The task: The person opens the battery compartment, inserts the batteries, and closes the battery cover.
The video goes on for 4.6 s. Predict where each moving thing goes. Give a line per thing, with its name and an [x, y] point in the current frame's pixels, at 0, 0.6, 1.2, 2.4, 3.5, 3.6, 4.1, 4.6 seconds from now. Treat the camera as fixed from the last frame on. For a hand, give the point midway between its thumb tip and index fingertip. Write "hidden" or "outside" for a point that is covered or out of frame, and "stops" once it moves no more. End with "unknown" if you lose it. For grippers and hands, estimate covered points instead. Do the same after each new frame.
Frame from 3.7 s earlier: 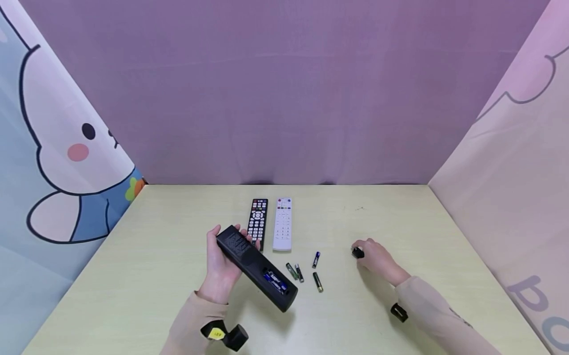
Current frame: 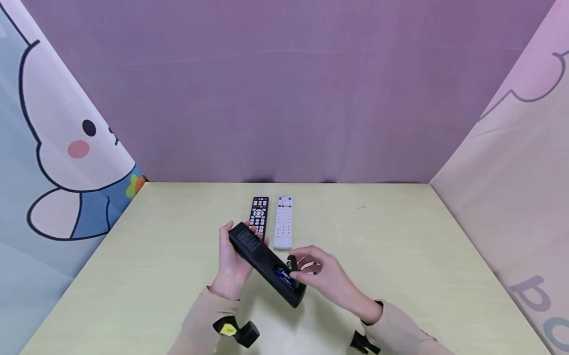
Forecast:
black remote control: [267, 264] [269, 262] [269, 261] [268, 259] [267, 257] [269, 255] [272, 248] [269, 247]
black battery cover: [293, 267] [292, 269] [291, 274] [287, 280] hidden hidden hidden hidden
left hand: [238, 222] [241, 221] [241, 219] [240, 219] [236, 217] [240, 217] [260, 233] [259, 237]
right hand: [289, 264] [286, 267] [283, 272] [278, 282] [282, 280] [283, 278] [286, 271] [284, 270]

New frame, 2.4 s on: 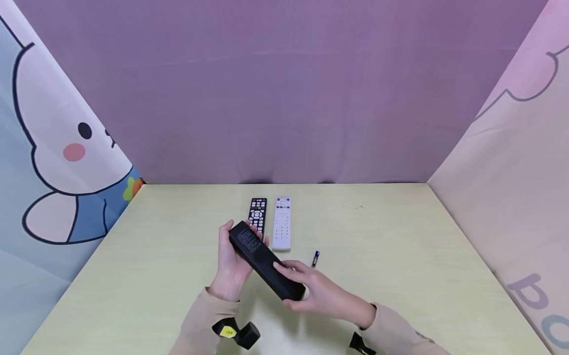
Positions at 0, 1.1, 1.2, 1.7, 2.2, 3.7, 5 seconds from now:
black remote control: [266, 261] [264, 259] [266, 258] [269, 250] [267, 249] [210, 234] [185, 226]
left hand: [238, 221] [233, 218] [237, 219] [257, 235] [256, 239] [210, 217] [188, 214]
right hand: [276, 284] [280, 282] [281, 281] [284, 273] [282, 272] [325, 269] [338, 264]

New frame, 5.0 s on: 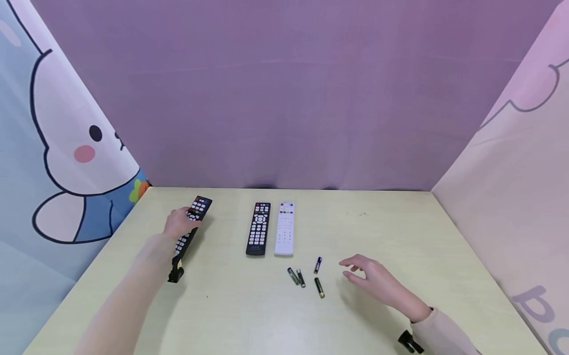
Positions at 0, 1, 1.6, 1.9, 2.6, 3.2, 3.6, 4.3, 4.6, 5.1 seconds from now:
left hand: [193, 216] [196, 220] [199, 226] [198, 226] [212, 207] [250, 212] [257, 218] [260, 222] [259, 221] [256, 215]
right hand: [341, 270] [341, 271] [341, 272] [341, 273] [342, 272] [341, 272] [338, 272] [333, 273] [328, 273] [323, 271]

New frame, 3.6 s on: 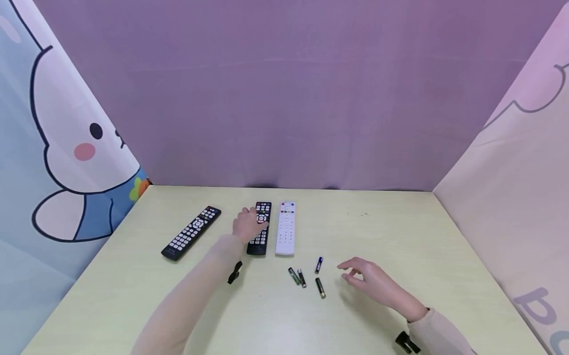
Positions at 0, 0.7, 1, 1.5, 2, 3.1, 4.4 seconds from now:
black remote control: [260, 230] [261, 229] [261, 229] [258, 221] [260, 211] [274, 229] [278, 239]
left hand: [258, 217] [261, 221] [260, 221] [257, 215] [252, 206] [268, 227] [249, 198]
right hand: [339, 273] [334, 273] [330, 273] [325, 272] [324, 269] [312, 259] [305, 275]

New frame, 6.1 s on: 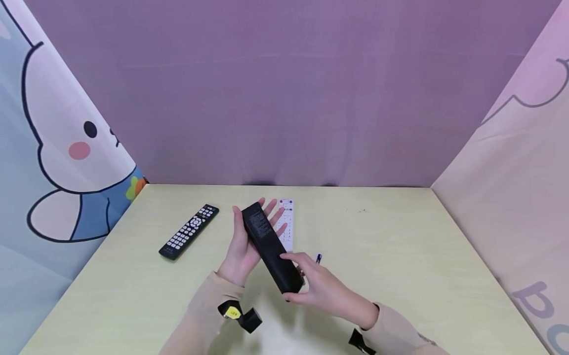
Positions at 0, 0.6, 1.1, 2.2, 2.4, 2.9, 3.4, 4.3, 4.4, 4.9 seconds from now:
black remote control: [271, 248] [276, 256] [279, 260] [271, 258] [272, 258] [270, 261] [263, 261] [254, 263] stops
black battery cover: [287, 275] [288, 280] [289, 283] [298, 270] [299, 269] [311, 268] [334, 261] [354, 267] [356, 268] [359, 271]
left hand: [247, 202] [259, 207] [265, 211] [251, 207] [250, 208] [247, 209] [238, 211] [229, 213] stops
right hand: [281, 276] [281, 281] [283, 284] [295, 270] [297, 268] [309, 258] [329, 253] [347, 264] [348, 264] [349, 269]

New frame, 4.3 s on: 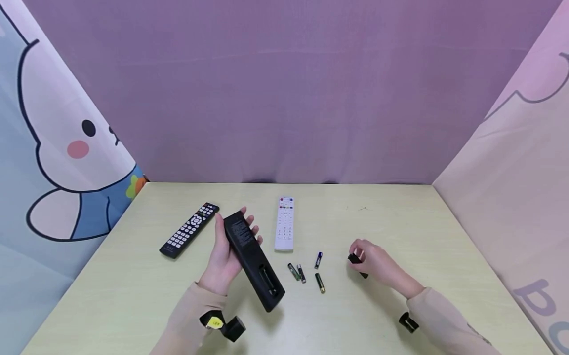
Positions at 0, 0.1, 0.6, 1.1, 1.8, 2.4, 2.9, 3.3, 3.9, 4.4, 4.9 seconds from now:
green and black battery: [320, 283] [320, 283] [320, 283] [320, 283] [320, 283] [320, 283] [320, 283] [319, 282] [318, 278] [312, 273] [306, 273]
right hand: [350, 261] [351, 261] [352, 267] [352, 268] [337, 263] [322, 273] [316, 276] [313, 280] [314, 278] [308, 272] [300, 271]

